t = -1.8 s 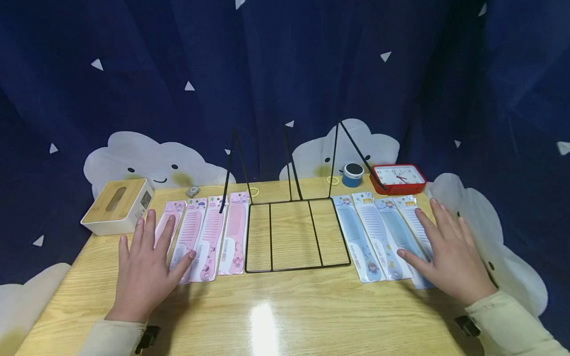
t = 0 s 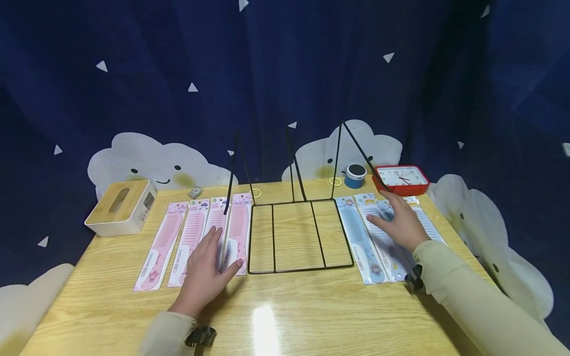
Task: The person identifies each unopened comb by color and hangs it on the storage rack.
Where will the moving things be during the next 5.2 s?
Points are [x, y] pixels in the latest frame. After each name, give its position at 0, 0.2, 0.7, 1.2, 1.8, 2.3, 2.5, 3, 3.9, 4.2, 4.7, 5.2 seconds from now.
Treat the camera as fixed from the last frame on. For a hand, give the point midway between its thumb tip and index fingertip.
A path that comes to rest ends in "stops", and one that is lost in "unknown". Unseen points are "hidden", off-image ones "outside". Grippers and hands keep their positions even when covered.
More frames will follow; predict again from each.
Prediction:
packaged blue fine-tooth comb: [360, 240] [360, 240] [360, 240] [358, 240] [354, 242] [365, 240] [358, 238] [338, 243] [306, 243] [303, 238] [292, 218] [285, 192]
left hand: [234, 245] [242, 248] [255, 255] [258, 255] stops
right hand: [376, 203] [371, 201] [353, 199] [349, 202] [357, 202] [368, 189] [365, 184] [352, 196] [315, 197] [312, 194] [305, 171] [299, 150]

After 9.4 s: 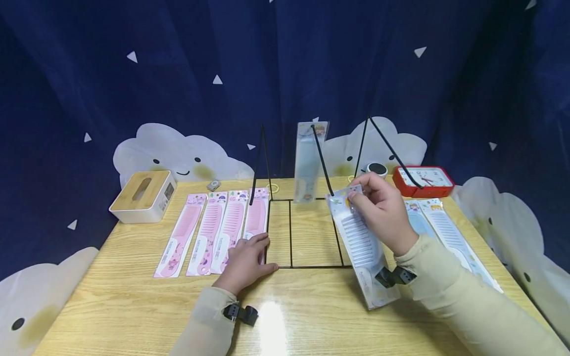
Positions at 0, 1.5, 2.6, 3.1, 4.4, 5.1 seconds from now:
packaged blue wide-tooth comb: [362, 245] [323, 209] [311, 177] stops
packaged blue fine-tooth comb: [424, 228] [424, 228] [424, 228] [424, 228] [418, 232] [412, 235]
right hand: [353, 191] [330, 166] [325, 142] [339, 157] [409, 204] [409, 197]

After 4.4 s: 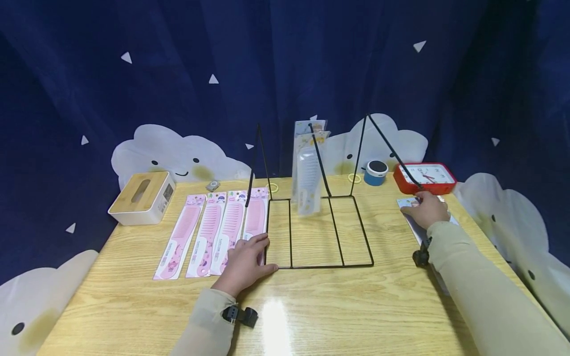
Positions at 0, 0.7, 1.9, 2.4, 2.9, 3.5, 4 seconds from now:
packaged blue fine-tooth comb: [419, 231] [413, 235] [379, 245] [359, 248] [330, 246] [327, 240] [332, 242]
right hand: [411, 202] [410, 195] [362, 188] [353, 195] [329, 199] [335, 190] [333, 191]

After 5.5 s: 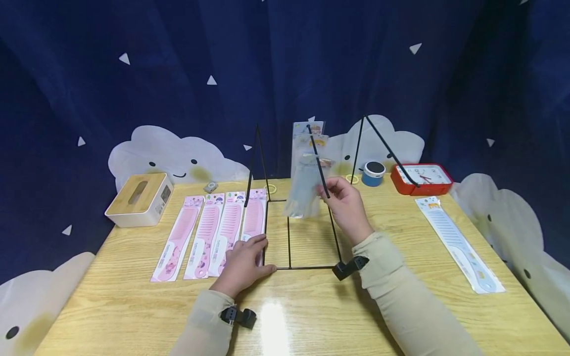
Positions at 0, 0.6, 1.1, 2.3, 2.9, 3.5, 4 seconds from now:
packaged blue wide-tooth comb: [458, 244] [458, 244] [458, 244] [468, 260] [438, 261] [432, 259] [417, 250]
right hand: [320, 187] [346, 191] [385, 198] [427, 222] [426, 231] [426, 221] [410, 204]

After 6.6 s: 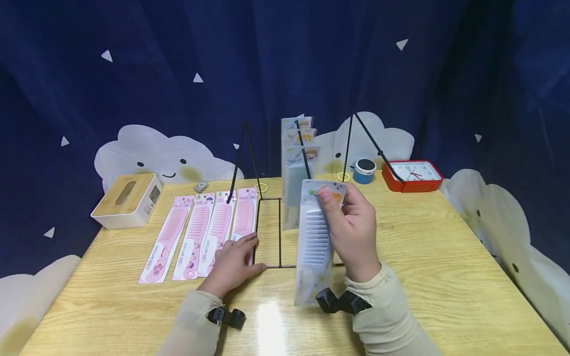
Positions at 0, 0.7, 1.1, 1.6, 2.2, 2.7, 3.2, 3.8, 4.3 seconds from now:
right hand: [321, 191] [319, 192] [326, 189] [318, 193] [316, 196] [317, 200] [318, 203] [314, 207] [312, 199]

